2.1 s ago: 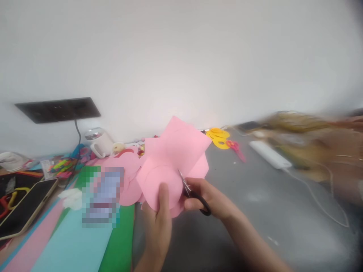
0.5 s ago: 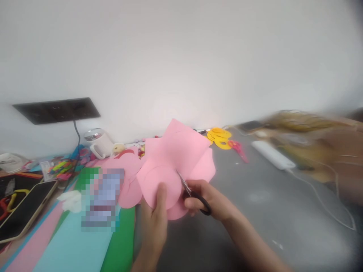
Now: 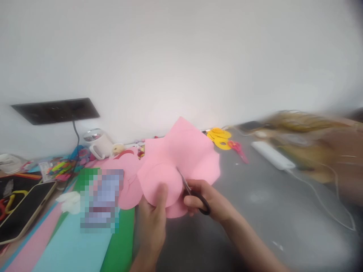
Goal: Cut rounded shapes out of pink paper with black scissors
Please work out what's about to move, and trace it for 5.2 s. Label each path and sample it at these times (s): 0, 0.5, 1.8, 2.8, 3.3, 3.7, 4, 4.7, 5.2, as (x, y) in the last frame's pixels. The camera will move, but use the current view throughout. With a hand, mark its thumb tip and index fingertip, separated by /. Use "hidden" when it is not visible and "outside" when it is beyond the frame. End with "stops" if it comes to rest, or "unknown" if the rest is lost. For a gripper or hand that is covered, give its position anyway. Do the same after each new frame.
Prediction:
black scissors: (193, 195) (191, 195) (195, 198) (194, 199) (193, 198) (193, 199) (194, 199) (195, 199) (197, 204)
pink paper cut into a circle: (176, 168) (176, 167) (178, 170) (177, 172) (176, 178) (176, 178) (176, 177) (179, 174) (171, 182)
left hand: (166, 185)/(163, 182) (176, 184)/(171, 184) (176, 188)/(163, 180) (173, 189)/(163, 185) (175, 191)/(168, 189) (174, 191)/(165, 185) (173, 191)/(161, 183) (175, 191)/(165, 183) (174, 193)/(165, 183)
right hand: (183, 202)/(184, 200) (181, 205)/(180, 198) (185, 211)/(181, 198) (181, 210)/(180, 202) (183, 212)/(178, 195) (183, 211)/(177, 196) (183, 210)/(178, 197) (183, 208)/(181, 199) (184, 224)/(186, 200)

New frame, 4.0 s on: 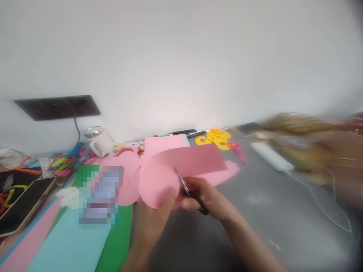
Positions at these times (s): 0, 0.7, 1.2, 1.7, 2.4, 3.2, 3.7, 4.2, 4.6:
pink paper cut into a circle: (175, 175) (177, 171) (170, 179) stops
left hand: (171, 187)/(159, 179) (173, 187)/(164, 180) (172, 189)/(163, 180) (174, 188)/(168, 184) (172, 188)/(162, 175) (168, 185)/(160, 179) (168, 185)/(159, 178) (169, 185)/(160, 177) (170, 185)/(164, 181)
right hand: (180, 205)/(176, 193) (180, 203)/(179, 195) (181, 219)/(183, 196) (182, 214)/(179, 196) (183, 210)/(177, 197) (182, 208)/(181, 193) (180, 213)/(179, 191) (181, 217)/(182, 193) (182, 220)/(183, 194)

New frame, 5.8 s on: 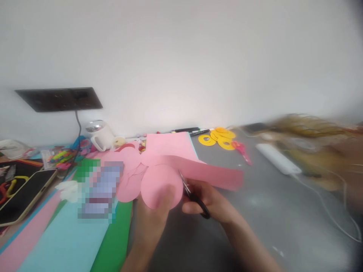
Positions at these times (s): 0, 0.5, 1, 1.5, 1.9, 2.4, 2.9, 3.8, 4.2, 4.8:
left hand: (169, 186)/(157, 176) (171, 186)/(160, 176) (170, 186)/(159, 175) (169, 185)/(160, 177) (171, 188)/(162, 183) (170, 188)/(161, 181) (170, 186)/(162, 183) (170, 186)/(164, 189) (170, 187)/(163, 191) (167, 183)/(162, 196)
right hand: (181, 210)/(180, 196) (182, 206)/(183, 195) (183, 203)/(182, 190) (182, 205)/(182, 191) (183, 212)/(185, 199) (182, 208)/(183, 198) (182, 205)/(182, 193) (176, 206)/(178, 195) (176, 207)/(178, 195) (174, 204)/(177, 196)

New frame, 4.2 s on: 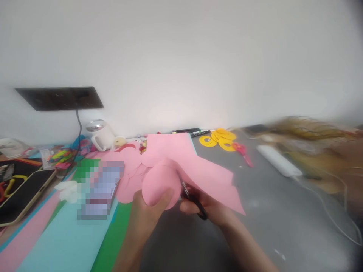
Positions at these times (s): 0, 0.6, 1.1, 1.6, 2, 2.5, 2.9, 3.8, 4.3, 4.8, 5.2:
left hand: (172, 188)/(164, 193) (169, 184)/(163, 197) (172, 186)/(166, 196) (171, 185)/(165, 195) (171, 187)/(166, 195) (170, 188)/(165, 197) (170, 189)/(165, 198) (170, 191)/(164, 201) (164, 183)/(164, 192) (168, 186)/(163, 202) (169, 189)/(163, 200)
right hand: (178, 208)/(180, 196) (176, 206)/(178, 197) (178, 210)/(186, 202) (179, 206)/(188, 203) (181, 207)/(184, 199) unknown

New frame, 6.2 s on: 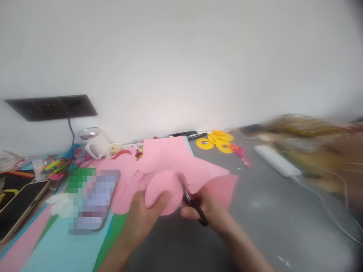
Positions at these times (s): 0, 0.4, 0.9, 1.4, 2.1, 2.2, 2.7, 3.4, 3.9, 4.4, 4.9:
pink paper cut into a circle: (166, 190) (168, 192) (166, 193) (164, 190) (166, 193) (166, 193) (164, 192) (164, 195) (163, 195) (162, 194) (159, 194)
left hand: (170, 190)/(160, 207) (173, 191)/(165, 206) (171, 193)/(160, 204) (168, 188)/(158, 209) (170, 189)/(161, 208) (170, 189)/(161, 208) (169, 188)/(154, 209) (168, 191)/(153, 210) (167, 193)/(148, 212) (165, 191)/(148, 210) (162, 189)/(151, 213)
right hand: (179, 214)/(194, 210) (182, 218)/(194, 207) (179, 216)/(191, 207) (179, 218)/(186, 207) (180, 217)/(190, 207) (180, 217)/(189, 207) (177, 217)/(184, 206) (180, 217)/(185, 207) (180, 218)/(185, 209) (177, 219)/(181, 209) (178, 211)/(183, 205)

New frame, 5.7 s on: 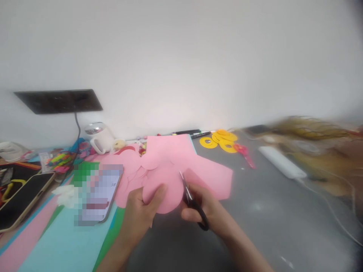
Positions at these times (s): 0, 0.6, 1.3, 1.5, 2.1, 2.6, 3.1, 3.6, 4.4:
black scissors: (193, 205) (193, 206) (194, 207) (194, 208) (194, 208) (193, 208) (192, 211) stops
pink paper cut into a circle: (163, 190) (163, 192) (162, 192) (163, 192) (161, 193) (159, 195) (159, 198) stops
left hand: (168, 186)/(154, 211) (168, 187)/(153, 213) (167, 188)/(153, 214) (167, 188)/(153, 214) (165, 188)/(154, 216) (163, 190)/(145, 211) (164, 193)/(149, 215) (164, 194)/(148, 216) (161, 195)/(146, 215)
right hand: (181, 215)/(185, 205) (178, 217)/(185, 206) (178, 219)/(183, 209) (178, 220)/(184, 209) (177, 222)/(184, 212) (179, 223)/(182, 209) (178, 225)/(182, 210) (178, 227)/(179, 210) (176, 230)/(180, 214)

